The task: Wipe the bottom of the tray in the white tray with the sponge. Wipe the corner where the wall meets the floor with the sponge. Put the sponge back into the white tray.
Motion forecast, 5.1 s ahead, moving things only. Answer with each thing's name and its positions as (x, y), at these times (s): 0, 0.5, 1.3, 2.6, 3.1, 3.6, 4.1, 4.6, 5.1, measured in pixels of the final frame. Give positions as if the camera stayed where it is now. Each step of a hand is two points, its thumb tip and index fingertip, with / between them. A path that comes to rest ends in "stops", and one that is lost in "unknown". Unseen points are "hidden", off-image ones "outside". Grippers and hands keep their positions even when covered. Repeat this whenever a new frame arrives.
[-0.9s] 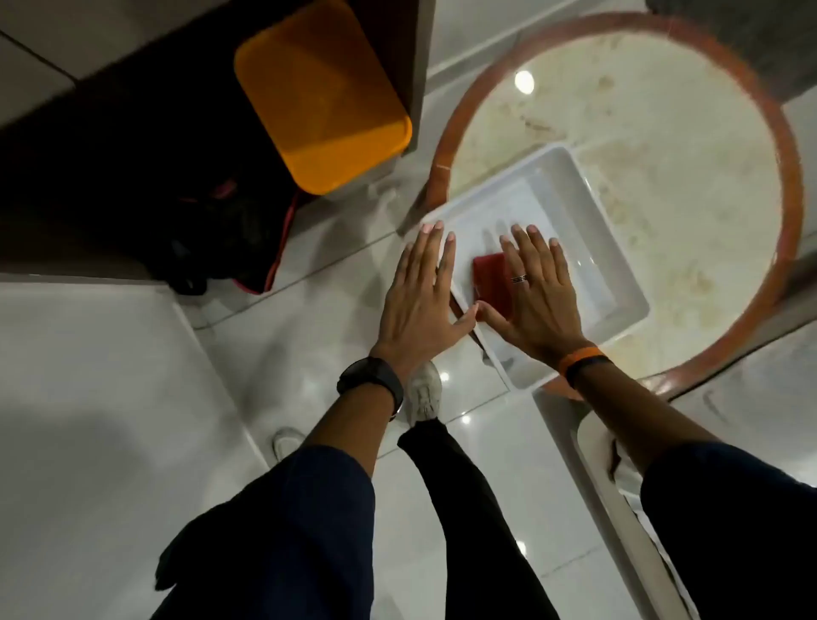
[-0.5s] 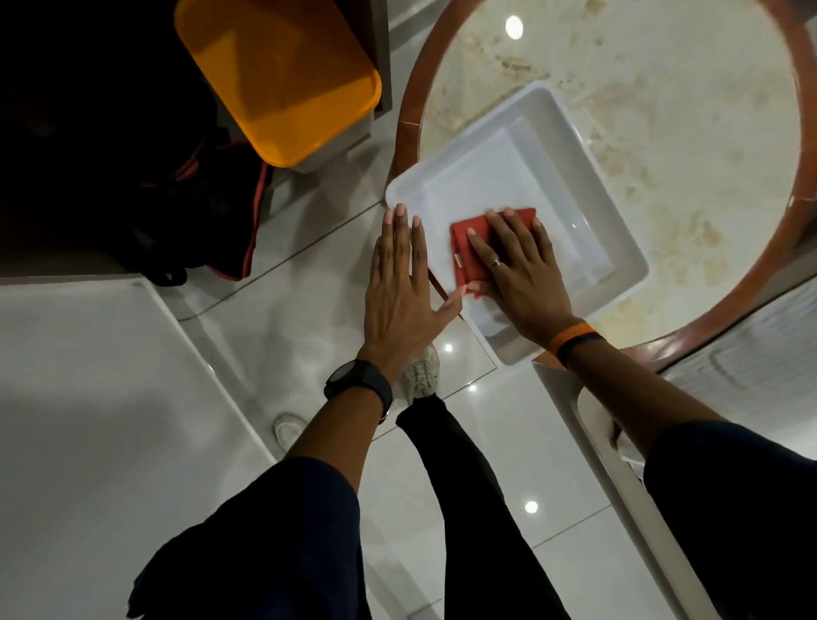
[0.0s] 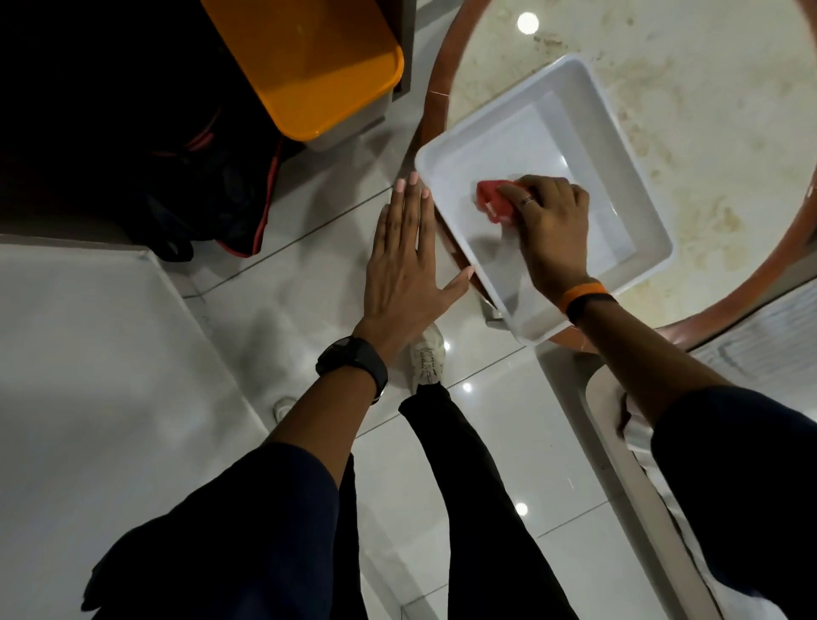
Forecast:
red sponge cloth: (500, 202) (287, 302) (204, 335) (231, 367) (234, 374) (203, 331) (250, 399) (279, 368) (509, 180)
left hand: (465, 263)/(408, 190) (276, 342)/(227, 293) (209, 367)/(186, 329) (205, 383)/(184, 338) (208, 395)/(190, 349) (208, 389)/(189, 342) (222, 409)/(200, 364) (262, 396)/(235, 351) (473, 270)/(439, 193)
right hand: (507, 208)/(512, 176) (295, 308)/(299, 285) (199, 329)/(206, 325) (224, 366)/(238, 362) (229, 375)/(240, 367) (191, 328)/(198, 329) (251, 397)/(257, 394) (296, 372)/(291, 351) (537, 214)/(534, 176)

